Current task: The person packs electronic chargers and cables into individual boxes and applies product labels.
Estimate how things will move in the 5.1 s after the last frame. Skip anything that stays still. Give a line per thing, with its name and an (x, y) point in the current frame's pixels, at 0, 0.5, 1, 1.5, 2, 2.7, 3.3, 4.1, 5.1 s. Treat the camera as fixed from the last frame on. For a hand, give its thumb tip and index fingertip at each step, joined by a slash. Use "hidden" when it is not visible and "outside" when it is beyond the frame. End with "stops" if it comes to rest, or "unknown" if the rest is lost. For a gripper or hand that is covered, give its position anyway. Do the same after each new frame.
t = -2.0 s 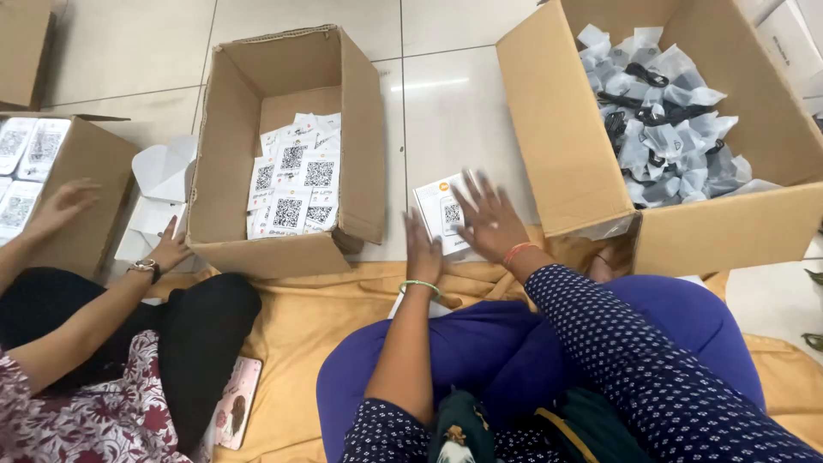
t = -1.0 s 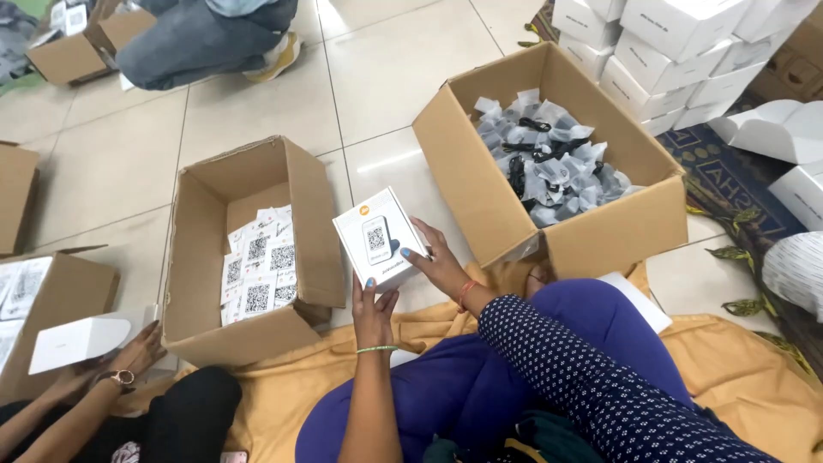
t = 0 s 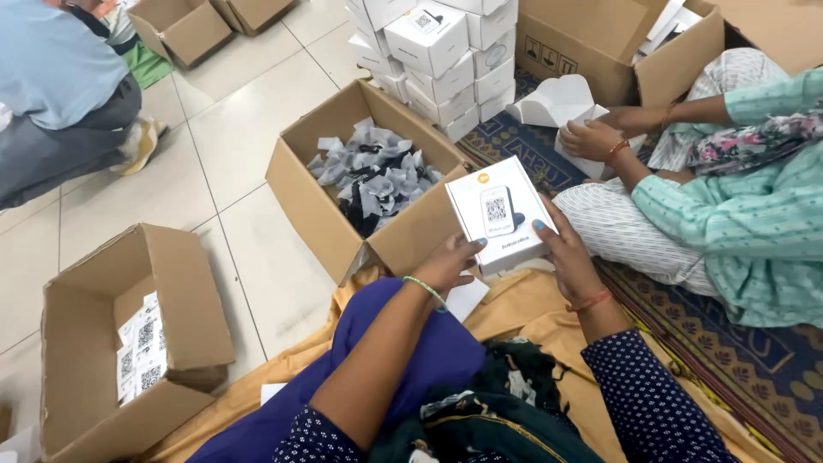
white product box with QR picture: (500, 215) (522, 242) (518, 275) (485, 275) stops
pile of wrapped chargers and cables: (373, 174) (373, 174) (373, 174) (375, 182) (382, 182) (379, 190) (371, 181) stops
left hand: (484, 243)/(476, 234) (509, 249)/(510, 258) (515, 273)/(505, 281) (417, 238)/(406, 224) (424, 242)/(426, 244) (420, 236)/(423, 241) (424, 235)/(427, 242) (428, 238)/(431, 241) (406, 191)/(407, 192)
right hand: (540, 224)/(540, 198) (555, 253)/(555, 231) (543, 286)/(546, 264) (404, 194)/(396, 173) (378, 206)/(333, 194) (386, 194)/(368, 174) (360, 203)/(334, 186) (406, 227)/(395, 227) (391, 205)/(393, 204)

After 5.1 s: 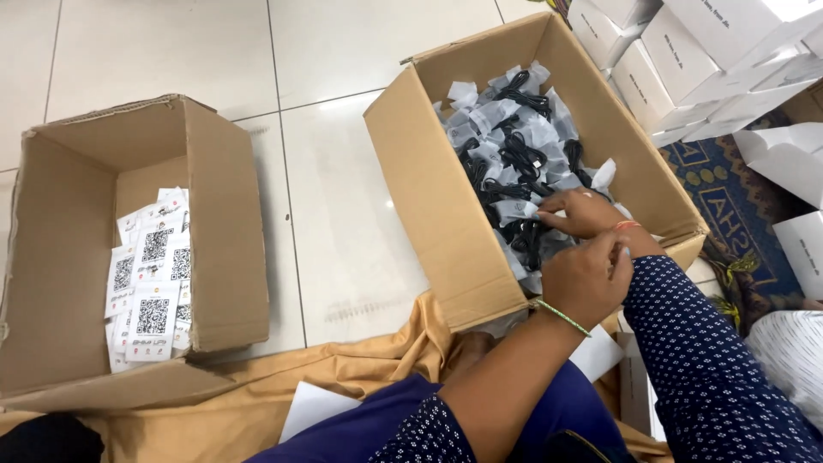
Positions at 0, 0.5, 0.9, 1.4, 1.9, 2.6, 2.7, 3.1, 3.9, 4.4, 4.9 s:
white product box with QR picture: hidden outside outside outside outside (337, 315) (344, 270) (351, 281) (356, 281) stops
pile of wrapped chargers and cables: (521, 165) (536, 186) stops
left hand: (625, 251)/(619, 247) (340, 273)/(329, 242) outside outside outside (273, 314)/(227, 295) (280, 310)/(242, 296) (336, 299)/(292, 294) (334, 293)/(302, 279) (317, 292)/(307, 272) (358, 322)/(320, 270)
right hand: (541, 219)/(538, 214) (433, 232)/(430, 225) outside outside outside (371, 292)/(371, 253) (385, 258)/(378, 241) (380, 290)/(378, 293) (374, 297)/(384, 305) (380, 294)/(377, 290) (376, 276)/(365, 271)

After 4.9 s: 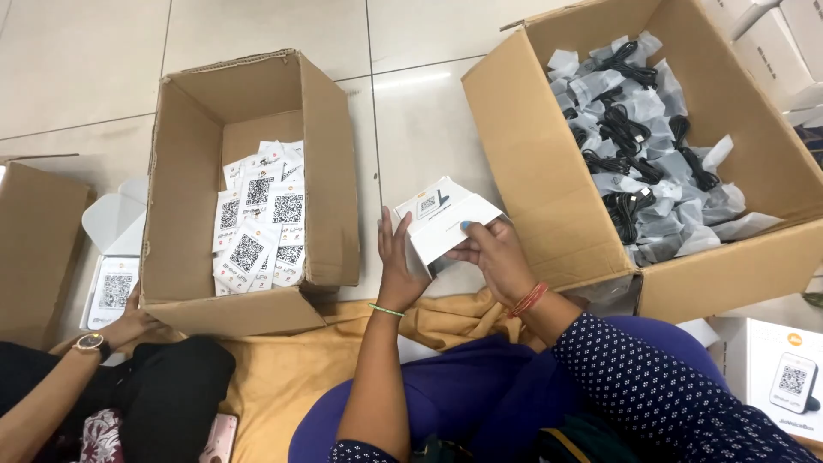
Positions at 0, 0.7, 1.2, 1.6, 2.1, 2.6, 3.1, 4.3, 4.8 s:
white product box with QR picture: (444, 228) (448, 241) (450, 231) (452, 230) (450, 227) (447, 233) (473, 238) (466, 241) (454, 245)
wrapped charger with coiled black cable: hidden hidden hidden hidden hidden (467, 276) (503, 184) hidden hidden
left hand: (437, 271)/(409, 213) (416, 250)/(403, 214) (432, 247)/(410, 212) (433, 247)/(411, 209) (429, 244)/(407, 204) (420, 249)/(399, 202) (450, 218)/(434, 184) (420, 254)/(405, 237) (442, 301)/(426, 241)
right hand: (467, 223)/(455, 218) (465, 276)/(440, 249) (454, 256)/(447, 251) (427, 233)/(427, 218) (428, 232)/(424, 217) (483, 291)/(464, 258) (504, 194)/(502, 182) (496, 196)/(500, 160) (496, 286)/(470, 238)

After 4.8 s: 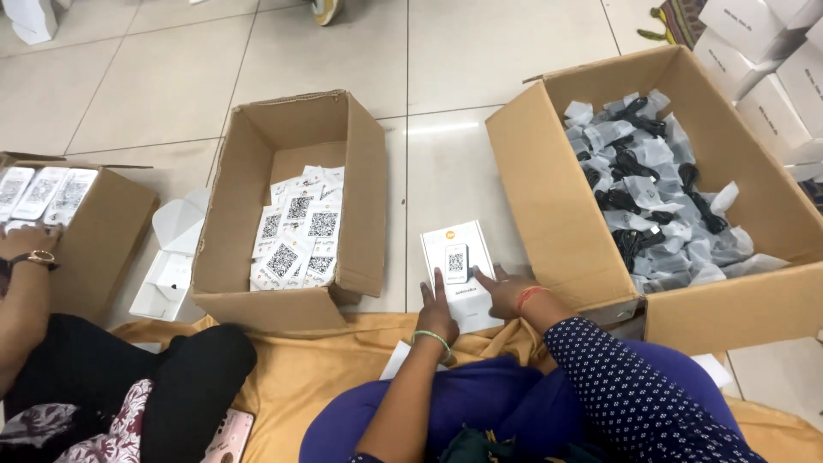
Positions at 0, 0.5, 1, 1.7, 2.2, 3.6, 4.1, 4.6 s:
white product box with QR picture: (459, 273) (450, 253) (449, 258) (451, 258) (453, 262) (464, 266) (438, 243) (566, 213)
left hand: (446, 326)/(434, 269) (414, 260)/(409, 253) (415, 260)/(408, 257) (414, 260)/(412, 263) (418, 265)/(413, 263) (420, 272)/(416, 274) (425, 269)/(403, 250) (533, 261)/(483, 219)
right hand: (496, 313)/(474, 267) (478, 232)/(487, 219) (482, 251)/(477, 231) (478, 245)/(482, 230) (481, 258)/(481, 231) (487, 268)/(502, 237) (464, 258)/(472, 225) (609, 212)/(612, 178)

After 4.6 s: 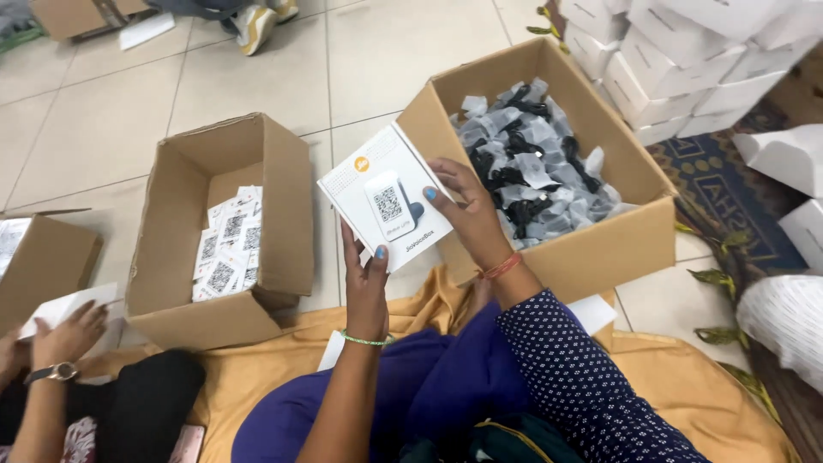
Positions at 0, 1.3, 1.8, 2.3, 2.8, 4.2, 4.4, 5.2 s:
white product box with QR picture: (388, 201) (652, 316) (621, 317) stops
white product box with QR picture: (75, 322) (75, 322) (75, 322) (75, 322) outside (356, 289) (357, 250) (357, 255)
left hand: (381, 248)/(342, 219) (631, 258)/(609, 257) (575, 252)/(538, 219) (205, 390)/(164, 394) outside (270, 278)/(259, 253) (294, 269)/(284, 272) (357, 275)/(338, 253)
right hand: (428, 193)/(432, 163) (664, 330)/(646, 293) (592, 295)/(596, 254) (384, 324)/(361, 289) outside (342, 295)/(341, 249) (350, 255)/(366, 229) (372, 279)/(385, 285)

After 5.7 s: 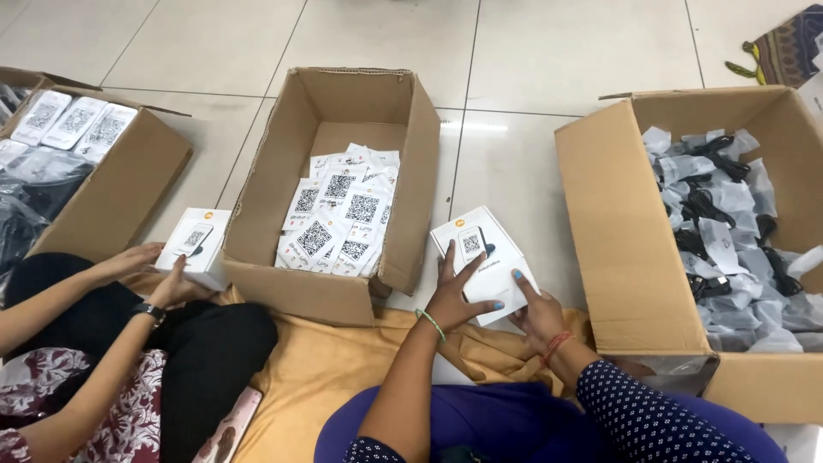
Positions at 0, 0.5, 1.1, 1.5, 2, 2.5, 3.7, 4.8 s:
white product box with QR picture: (482, 261) (470, 256) (482, 282) (495, 281) (496, 285) (505, 281) (486, 273) (528, 289)
charger in translucent wrap: hidden hidden hidden hidden hidden hidden (520, 303) (608, 223)
coiled black cable: hidden hidden hidden hidden hidden hidden (483, 317) (481, 275)
left hand: (498, 311)/(484, 257) (451, 290)/(472, 262) (459, 278)/(458, 254) (467, 292)/(464, 252) (467, 281)/(464, 258) (471, 280)/(464, 255) (476, 302)/(477, 267) (458, 256)/(486, 242)
right hand: (516, 276)/(518, 291) (523, 254)/(504, 263) (488, 337)/(475, 313) (487, 306)/(482, 278) (474, 286)/(473, 273) (479, 286)/(484, 270) (512, 323)/(505, 288) (629, 218)/(602, 208)

